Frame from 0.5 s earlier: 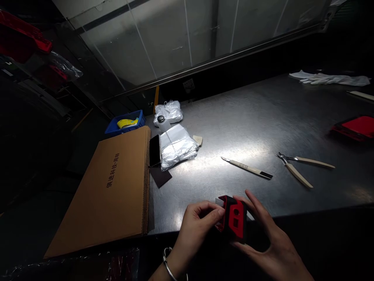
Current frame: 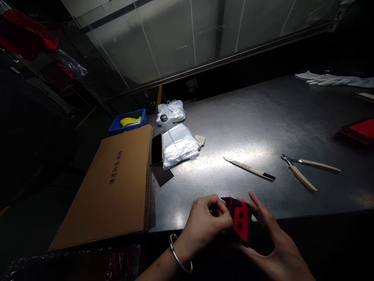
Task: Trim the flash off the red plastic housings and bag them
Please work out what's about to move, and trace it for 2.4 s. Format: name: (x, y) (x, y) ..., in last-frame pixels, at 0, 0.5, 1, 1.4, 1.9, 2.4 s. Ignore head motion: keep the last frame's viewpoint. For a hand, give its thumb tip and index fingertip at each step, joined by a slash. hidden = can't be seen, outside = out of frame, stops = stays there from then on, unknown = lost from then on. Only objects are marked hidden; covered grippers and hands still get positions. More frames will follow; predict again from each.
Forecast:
left hand: (231, 218)/(228, 219) (226, 208)/(220, 207) (232, 208)/(227, 216) (234, 221)/(233, 217) (240, 212)/(233, 218) (239, 208)/(233, 217)

